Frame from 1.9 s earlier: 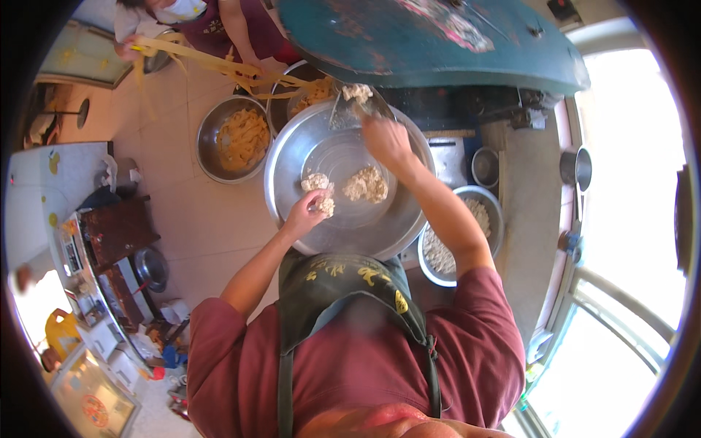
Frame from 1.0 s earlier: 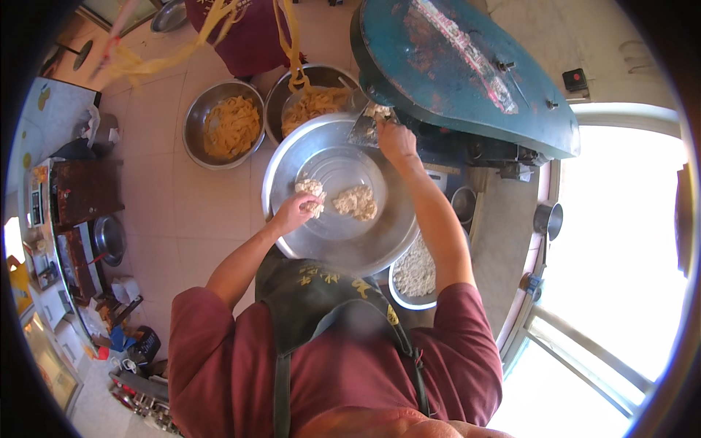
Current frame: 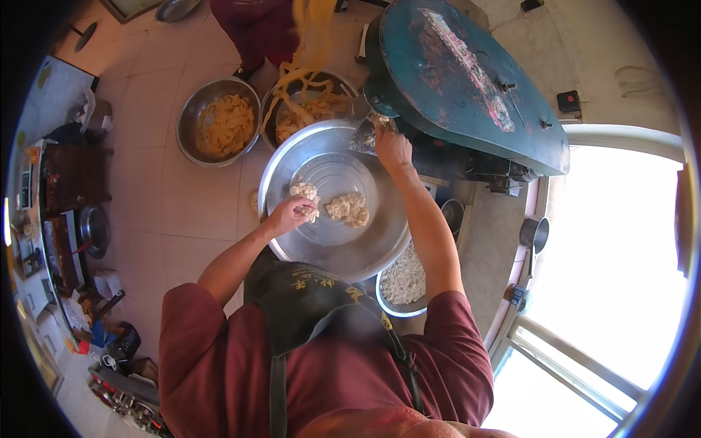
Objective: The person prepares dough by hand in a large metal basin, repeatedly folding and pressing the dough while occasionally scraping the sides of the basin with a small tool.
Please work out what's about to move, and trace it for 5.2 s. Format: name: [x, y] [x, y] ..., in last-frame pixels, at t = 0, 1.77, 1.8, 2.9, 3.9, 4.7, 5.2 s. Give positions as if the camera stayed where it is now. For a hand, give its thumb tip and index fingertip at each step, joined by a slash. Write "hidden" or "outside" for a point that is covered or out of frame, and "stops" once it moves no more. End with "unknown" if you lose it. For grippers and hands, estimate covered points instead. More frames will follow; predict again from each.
short wooden stick: [380, 126] [381, 122] [379, 128] hidden [398, 202] [373, 212] [351, 225]
small pale dough lump: [309, 212] [305, 210] [303, 211] [302, 209] [374, 126] stops
left hand: [306, 217]/[314, 207] [302, 216]/[311, 205] [301, 215]/[309, 204] [298, 216]/[306, 207] [337, 189]/[347, 175] [329, 217]/[330, 195] [319, 213]/[320, 198]
right hand: [380, 135]/[383, 127] [380, 136]/[381, 134] [378, 135]/[378, 131] [370, 145]/[367, 126] [397, 215]/[401, 213] [374, 225]/[379, 225] [354, 235]/[359, 233]

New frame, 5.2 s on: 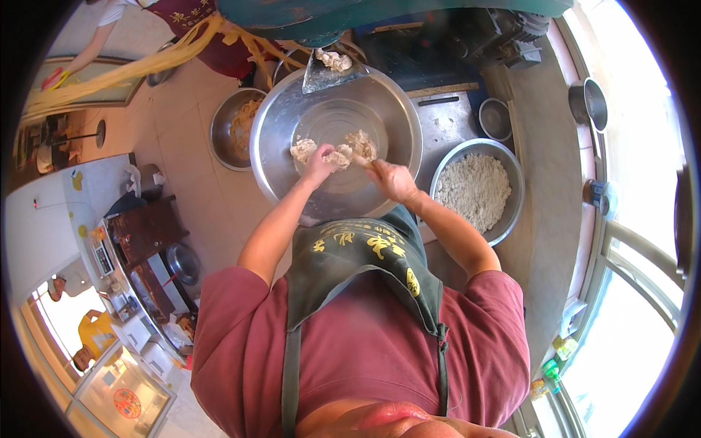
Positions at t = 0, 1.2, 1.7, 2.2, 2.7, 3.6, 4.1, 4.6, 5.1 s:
short wooden stick: [364, 163] [343, 65] [352, 64] [338, 58] [332, 67] [343, 75] [345, 66] [344, 65] [353, 54]
torn pale dough piece: [338, 158] [340, 159] [331, 143] [339, 157] [332, 141] [332, 60] [334, 55] [328, 56] [347, 51]
small pale dough piece: hidden hidden hidden hidden hidden [336, 153] [338, 160] [321, 172] [310, 175]
left hand: [339, 164]/[335, 150] [330, 178]/[336, 159] [330, 166]/[329, 150] [335, 162]/[339, 144] [333, 150]/[328, 125] [338, 135]/[341, 117] [343, 172]/[350, 160] [321, 183]/[325, 165] [304, 186]/[309, 173]
right hand: [370, 171]/[377, 168] [347, 72]/[360, 79] [353, 67]/[364, 72] [344, 67]/[347, 64] [337, 70]/[340, 66] [345, 73]/[357, 79] [343, 71]/[359, 73] [353, 74]/[343, 59] [350, 61]/[365, 63]

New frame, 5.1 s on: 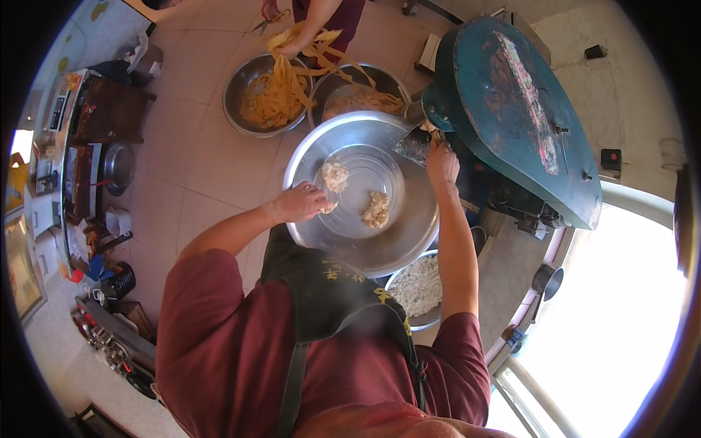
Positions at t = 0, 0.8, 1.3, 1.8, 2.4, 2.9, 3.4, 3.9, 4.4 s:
short wooden stick: [436, 139] [422, 141] [428, 132] [427, 136] [422, 131] [431, 141] [426, 158] [429, 150] [428, 138]
large ragged dough lump: [376, 209] [376, 209] [376, 209] [376, 209] [376, 209] [376, 209] [376, 214] [365, 202] [361, 204]
torn pale dough piece: [434, 132] [421, 126] [427, 126] [428, 130] hidden hidden hidden hidden hidden
small pale dough piece: [326, 205] [328, 200] [329, 207] [334, 213] [331, 212] [411, 146] [426, 134] stops
left hand: [314, 209]/[327, 202] [318, 211]/[328, 204] [320, 215]/[328, 208] [324, 220]/[332, 213] [322, 219]/[330, 206] [405, 161]/[414, 145] [370, 206]/[387, 200] [356, 208]/[361, 196] [356, 213]/[360, 209]
right hand: [430, 143]/[437, 152] [426, 146]/[433, 152] [425, 147]/[432, 139] [426, 140]/[432, 142] [420, 142]/[422, 127] [428, 149]/[430, 155] [429, 170]/[432, 179] [430, 156]/[432, 165] [426, 145]/[433, 151]

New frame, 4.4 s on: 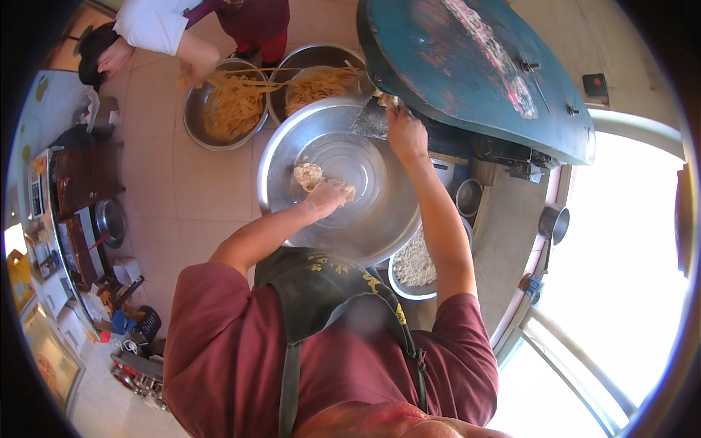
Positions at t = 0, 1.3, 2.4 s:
right hand: [390, 116]/[400, 120] [402, 129]/[407, 134] [398, 116]/[404, 121]

